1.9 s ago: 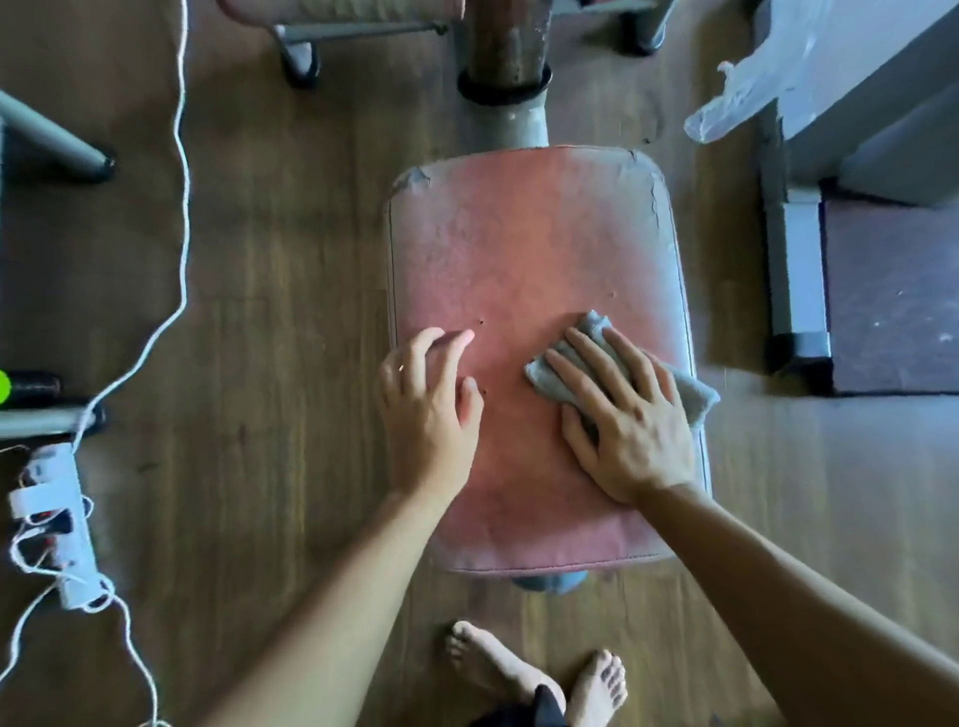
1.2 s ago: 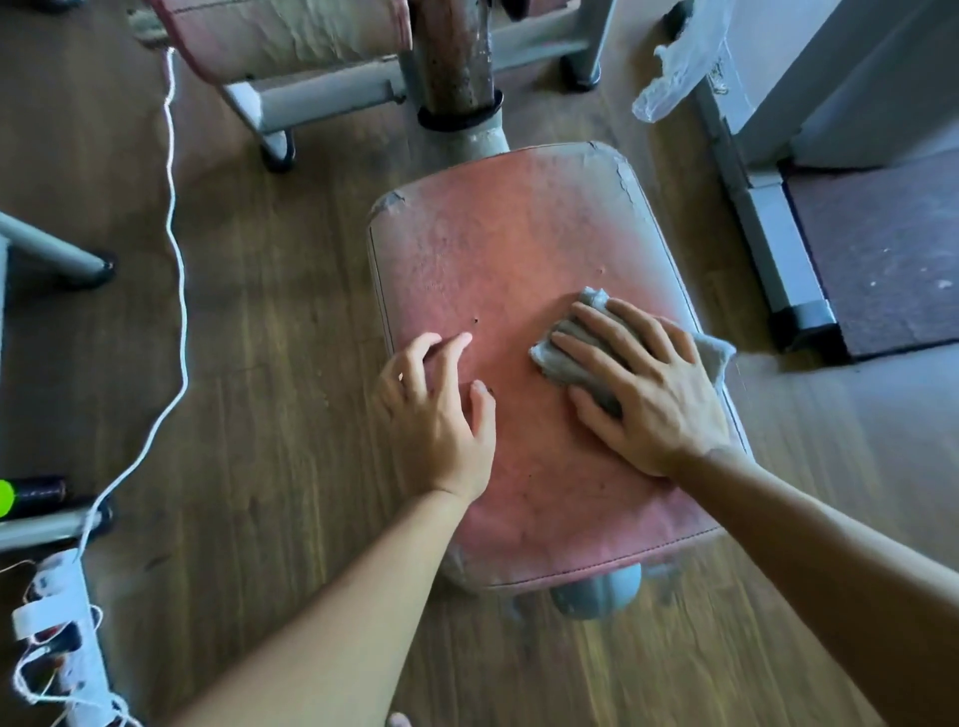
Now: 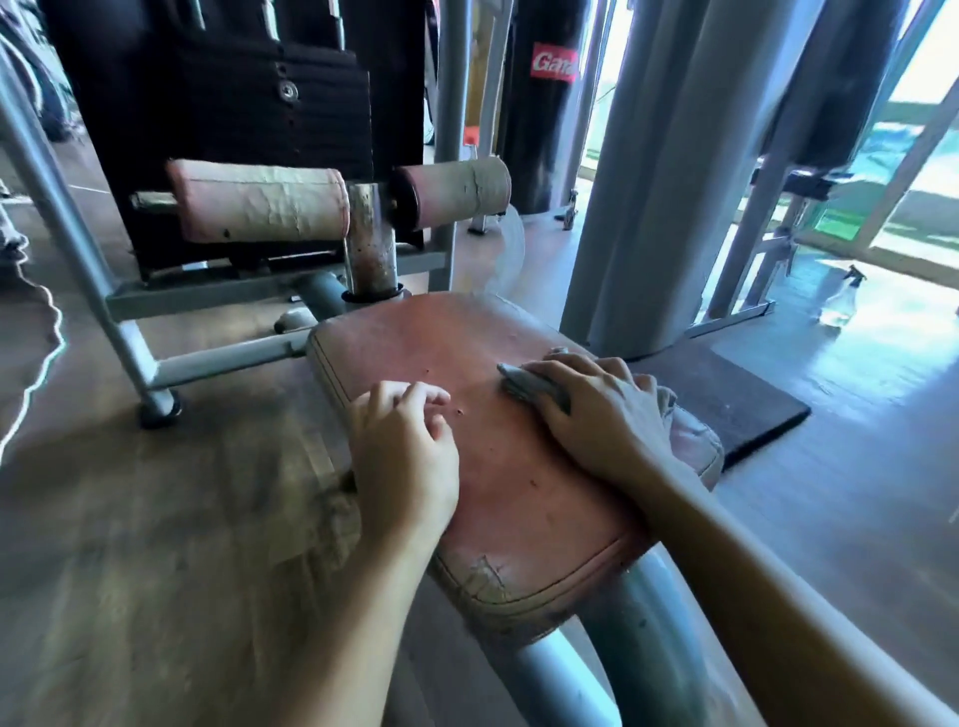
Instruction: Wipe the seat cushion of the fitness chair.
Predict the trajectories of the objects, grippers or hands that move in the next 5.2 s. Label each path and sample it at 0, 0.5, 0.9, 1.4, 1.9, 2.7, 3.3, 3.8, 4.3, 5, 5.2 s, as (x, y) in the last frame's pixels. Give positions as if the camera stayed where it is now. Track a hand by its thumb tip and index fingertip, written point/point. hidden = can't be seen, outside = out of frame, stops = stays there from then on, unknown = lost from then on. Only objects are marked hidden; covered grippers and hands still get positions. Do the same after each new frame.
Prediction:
gray cleaning cloth: (577, 388) (540, 486) (518, 518) (494, 520) (475, 515) (466, 643) (453, 598) (459, 615) (393, 508) (393, 511) (411, 562)
left hand: (424, 417)/(444, 401) (429, 416)/(437, 410) (556, 512)/(504, 445) (549, 514)/(477, 436) (482, 480)/(472, 455) (419, 599)/(393, 553) (394, 545)/(391, 514) (399, 547)/(392, 510) (352, 446)/(348, 429) (354, 442)/(350, 429) (361, 481)/(370, 458)
right hand: (526, 380)/(525, 364) (530, 452)/(522, 422) (581, 438)/(558, 419) (588, 437)/(566, 405) (575, 447)/(550, 423) (488, 463)/(468, 447) (487, 455)/(466, 445) (476, 441)/(454, 434) (426, 414)/(410, 380) (428, 415)/(410, 384) (400, 380)/(393, 376)

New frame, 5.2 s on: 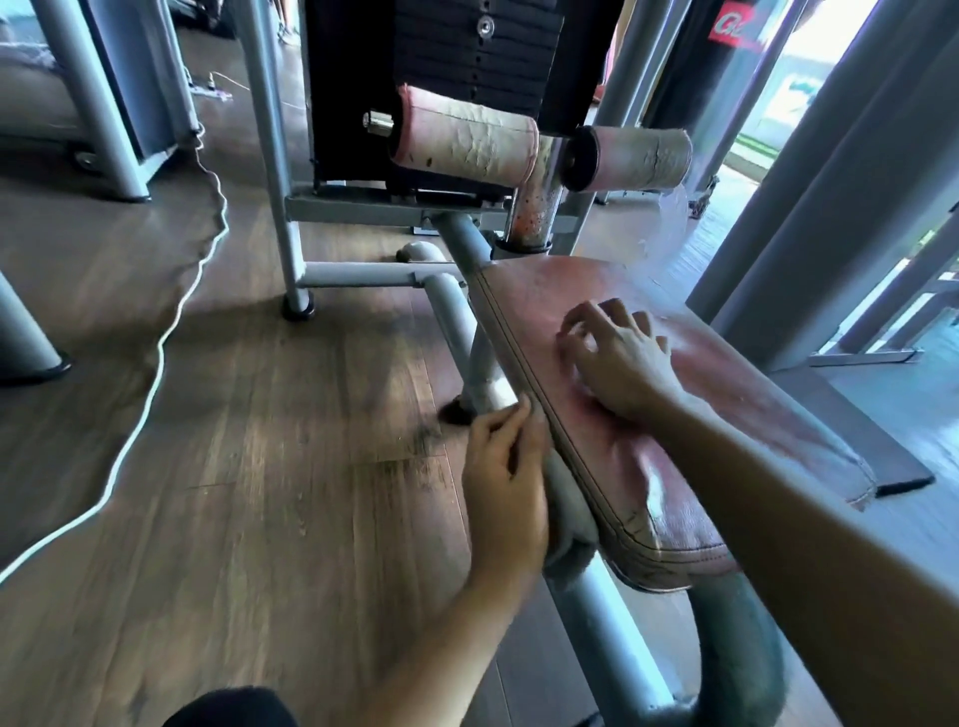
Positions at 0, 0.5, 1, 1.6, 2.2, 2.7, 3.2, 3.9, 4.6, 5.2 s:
gray cleaning cloth: (560, 492) (527, 416) (529, 425) (506, 372) (479, 337) (531, 370) (626, 405) (716, 436) (699, 433) (791, 417)
left hand: (533, 413)/(538, 395) (502, 358)/(502, 338) (517, 365)/(509, 342) (490, 315)/(485, 299) (467, 284)/(462, 275) (547, 290)/(536, 279) (628, 381)/(627, 343) (601, 363)/(613, 343) (625, 382)/(638, 371) (648, 351)/(660, 358)
right hand: (566, 333)/(555, 328) (564, 327)/(550, 297) (564, 328)/(550, 297) (564, 326)/(552, 293) (564, 325)/(553, 295) (640, 362)/(617, 349) (770, 383)/(748, 371) (703, 412)/(714, 385) (662, 407)/(687, 361) (754, 372)/(761, 372)

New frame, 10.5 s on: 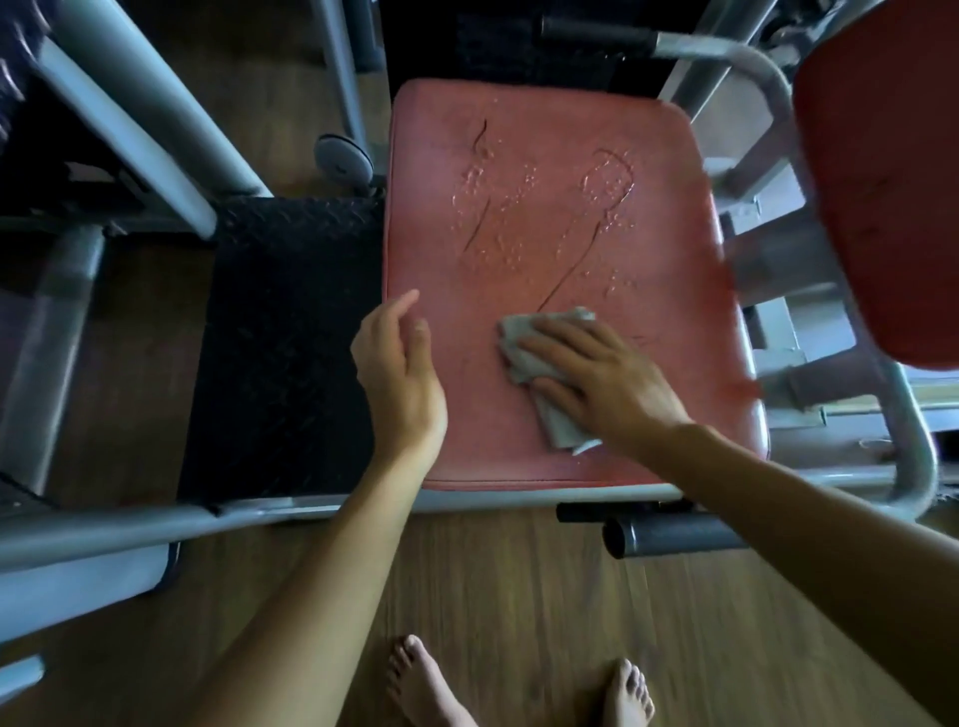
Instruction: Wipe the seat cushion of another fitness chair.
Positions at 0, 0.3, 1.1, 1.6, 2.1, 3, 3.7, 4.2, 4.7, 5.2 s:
gray cleaning cloth: (553, 375) (583, 383) (614, 377) (609, 440) (730, 354) (615, 377) (748, 373) (749, 407) (750, 416) (723, 325)
left hand: (411, 322)/(417, 296) (426, 332)/(438, 310) (423, 334)/(433, 318) (443, 334)/(450, 320) (446, 335)/(452, 323) (457, 331)/(450, 320) (627, 346)/(618, 331) (625, 345)/(615, 329) (621, 346)/(610, 329) (617, 346)/(606, 328)
right hand: (538, 377)/(529, 341) (546, 381)/(545, 342) (595, 388)/(572, 360) (578, 536)/(558, 509) (712, 341)/(703, 310) (580, 361)/(577, 335) (740, 342)/(749, 312) (740, 371)/(747, 338) (747, 377)/(748, 344) (722, 283)/(731, 263)

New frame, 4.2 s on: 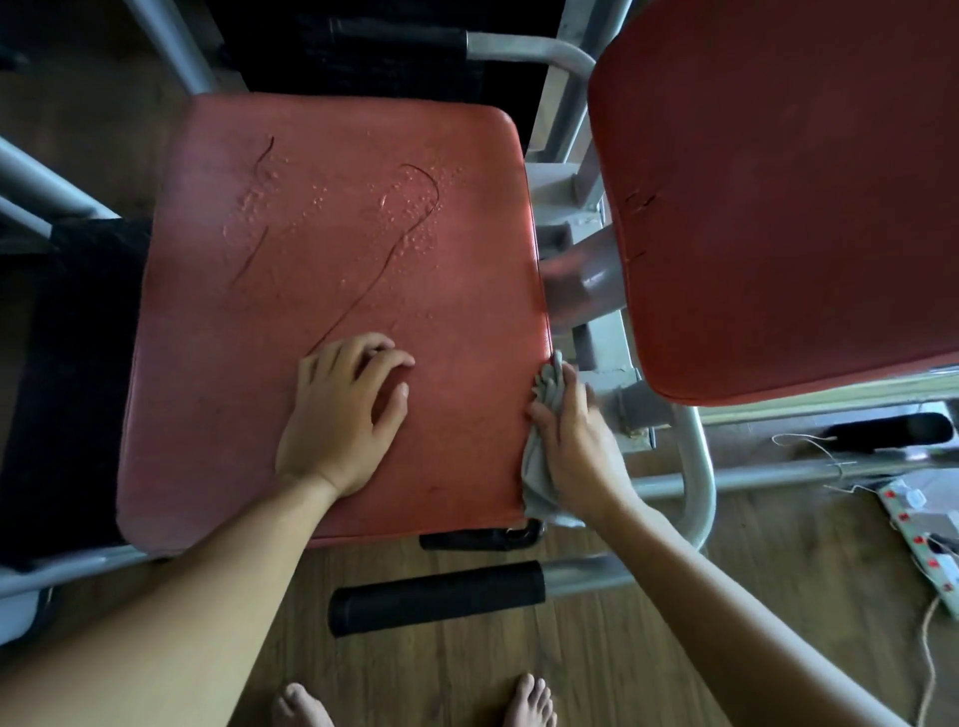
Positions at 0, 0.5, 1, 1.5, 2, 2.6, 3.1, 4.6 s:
gray cleaning cloth: (548, 441) (549, 451) (538, 350) (538, 370) (535, 345) (515, 260) (516, 207) (457, 385)
left hand: (399, 384)/(402, 364) (395, 386)/(397, 364) (394, 385)/(394, 363) (392, 385)/(392, 362) (397, 383)/(396, 361) (434, 330)/(432, 306) (434, 328)/(432, 304) (251, 389)/(264, 370)
right hand: (535, 404)/(554, 365) (544, 410)/(553, 372) (528, 306)/(547, 282) (525, 335)/(547, 289) (527, 304)/(536, 269) (512, 210)/(526, 189) (509, 158)/(520, 148) (410, 391)/(408, 368)

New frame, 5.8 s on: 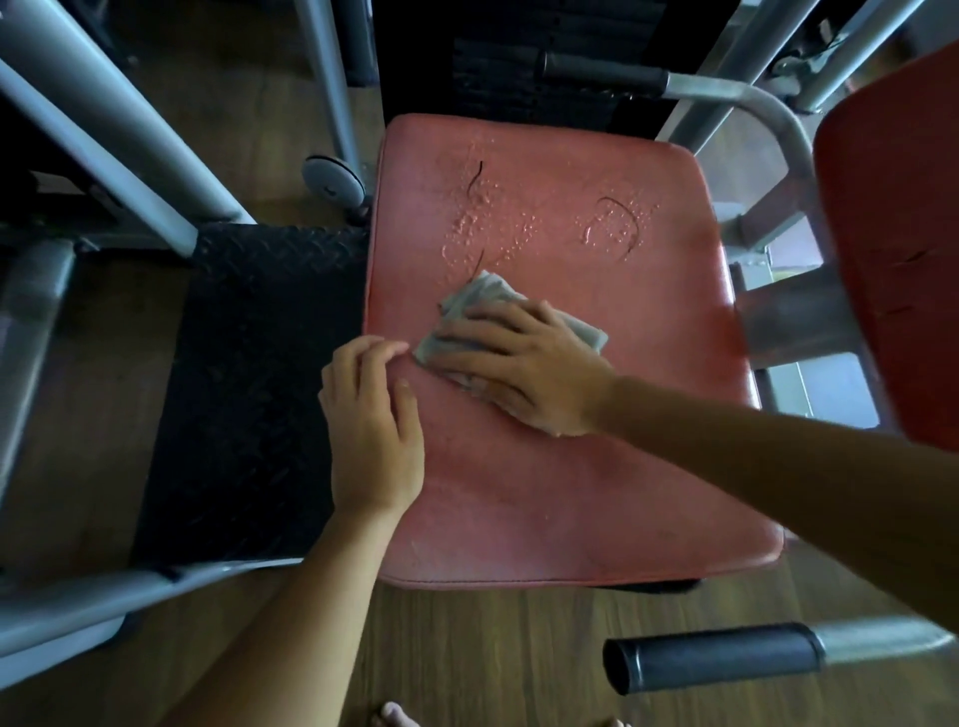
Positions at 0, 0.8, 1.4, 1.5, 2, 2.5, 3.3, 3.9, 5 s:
gray cleaning cloth: (502, 339) (532, 262) (518, 159) (514, 161) (491, 140) (642, 213) (648, 199) (559, 167) (649, 152)
left hand: (394, 383)/(400, 349) (391, 384)/(398, 344) (406, 259)/(401, 237) (407, 264)/(400, 240) (409, 265)/(398, 238) (408, 263)/(400, 238) (411, 260)/(401, 238) (412, 265)/(399, 239) (462, 190)/(445, 178)
right hand: (475, 381)/(437, 351) (482, 255)/(473, 214) (469, 140)/(456, 116) (466, 149)/(453, 119) (436, 114)/(424, 105) (610, 227)/(594, 185) (601, 200)/(601, 160) (508, 175)/(500, 138) (622, 111)/(602, 120)

